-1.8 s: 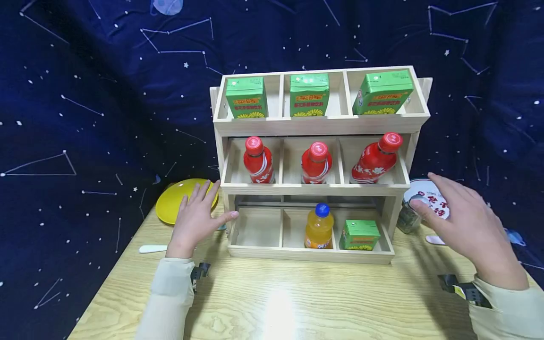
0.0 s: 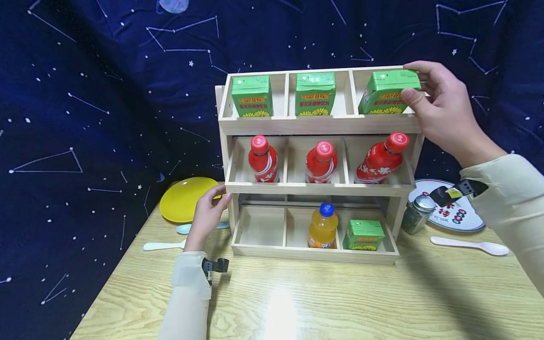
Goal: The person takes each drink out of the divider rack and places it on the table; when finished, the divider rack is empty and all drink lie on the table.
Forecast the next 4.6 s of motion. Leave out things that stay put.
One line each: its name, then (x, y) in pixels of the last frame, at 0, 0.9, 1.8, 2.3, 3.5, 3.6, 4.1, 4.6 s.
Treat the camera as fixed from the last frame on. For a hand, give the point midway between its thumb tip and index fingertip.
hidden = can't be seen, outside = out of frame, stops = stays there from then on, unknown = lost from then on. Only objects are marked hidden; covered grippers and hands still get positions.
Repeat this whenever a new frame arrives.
green chrysanthemum tea carton: (390, 92) (452, 81) (478, 193) (448, 225) (421, 238) stops
right hand: (407, 78) (488, 53) (507, 172) (471, 212) (442, 227) (444, 225) (467, 187) (451, 132)

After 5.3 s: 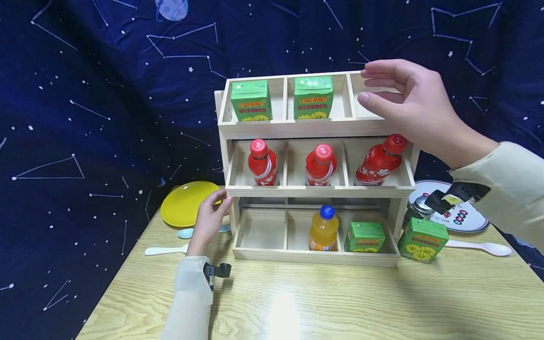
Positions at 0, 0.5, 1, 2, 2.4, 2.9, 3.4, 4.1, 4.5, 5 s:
green chrysanthemum tea carton: (314, 98) (314, 98) (316, 97) (373, 97) (401, 164) (430, 218) (458, 242) (478, 252) (473, 252) (468, 255)
right hand: (369, 85) (331, 79) (324, 86) (399, 74) (431, 144) (461, 199) (484, 229) (500, 238) (493, 239) (490, 244)

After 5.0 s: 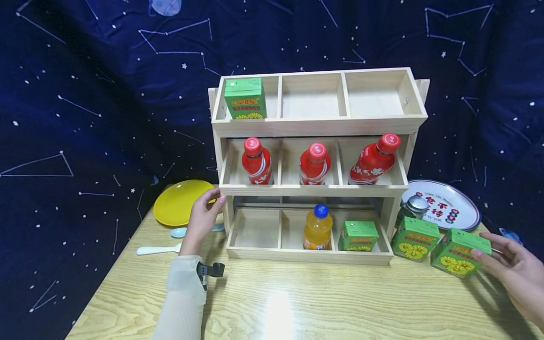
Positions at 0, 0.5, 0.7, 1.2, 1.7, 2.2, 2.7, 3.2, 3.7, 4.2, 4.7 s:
green chrysanthemum tea carton: (246, 99) (246, 99) (246, 99) (246, 99) (246, 99) (246, 99) (246, 99) (246, 97) (264, 68) (326, 108) (397, 178)
right hand: (481, 242) (482, 225) (466, 213) (405, 166) (341, 109) (288, 83) (259, 87) (253, 87) (277, 46) (347, 87) (427, 160)

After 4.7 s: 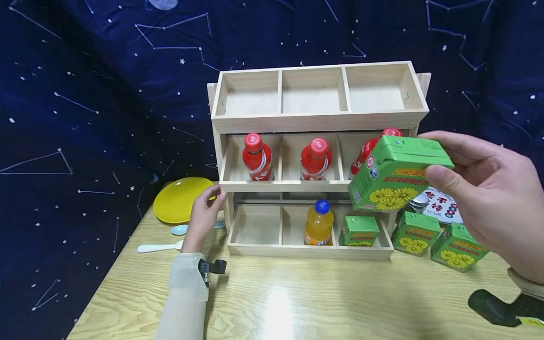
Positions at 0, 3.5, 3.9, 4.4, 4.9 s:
green chrysanthemum tea carton: (398, 174) (531, 246) stops
right hand: (428, 155) (511, 205) (454, 186) (406, 153) (385, 140)

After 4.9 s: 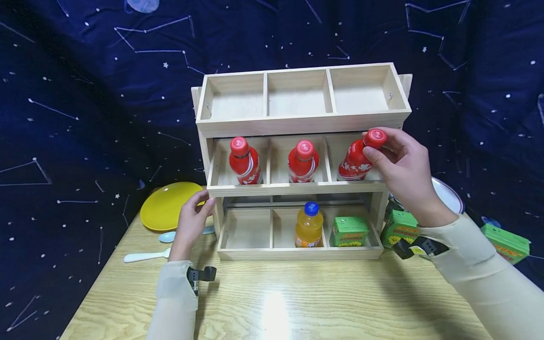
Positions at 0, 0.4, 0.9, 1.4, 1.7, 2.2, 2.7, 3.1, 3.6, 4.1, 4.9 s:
red drink bottle: (360, 157) (371, 149) (393, 169) (415, 215) (419, 235) (410, 244) (408, 246) (413, 244) stops
right hand: (371, 141) (385, 129) (414, 143) (435, 189) (433, 211) (425, 222) (424, 226) (432, 215) (405, 211) (359, 191) (313, 155)

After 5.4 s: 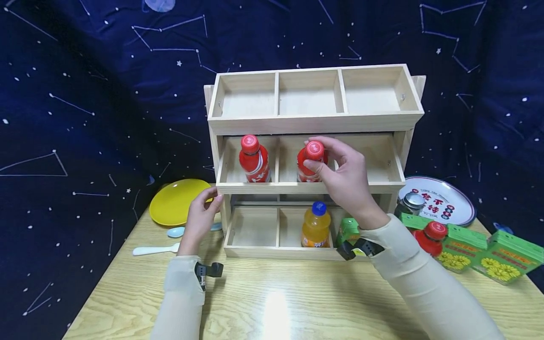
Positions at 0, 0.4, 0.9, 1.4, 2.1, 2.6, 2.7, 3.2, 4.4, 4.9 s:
red drink bottle: (311, 161) (316, 157) (341, 182) (399, 223) (469, 265) (465, 268) (464, 267) (458, 265) stops
right hand: (312, 153) (321, 143) (353, 154) (416, 194) (488, 236) (482, 242) (481, 242) (475, 242) (417, 211) (338, 182)

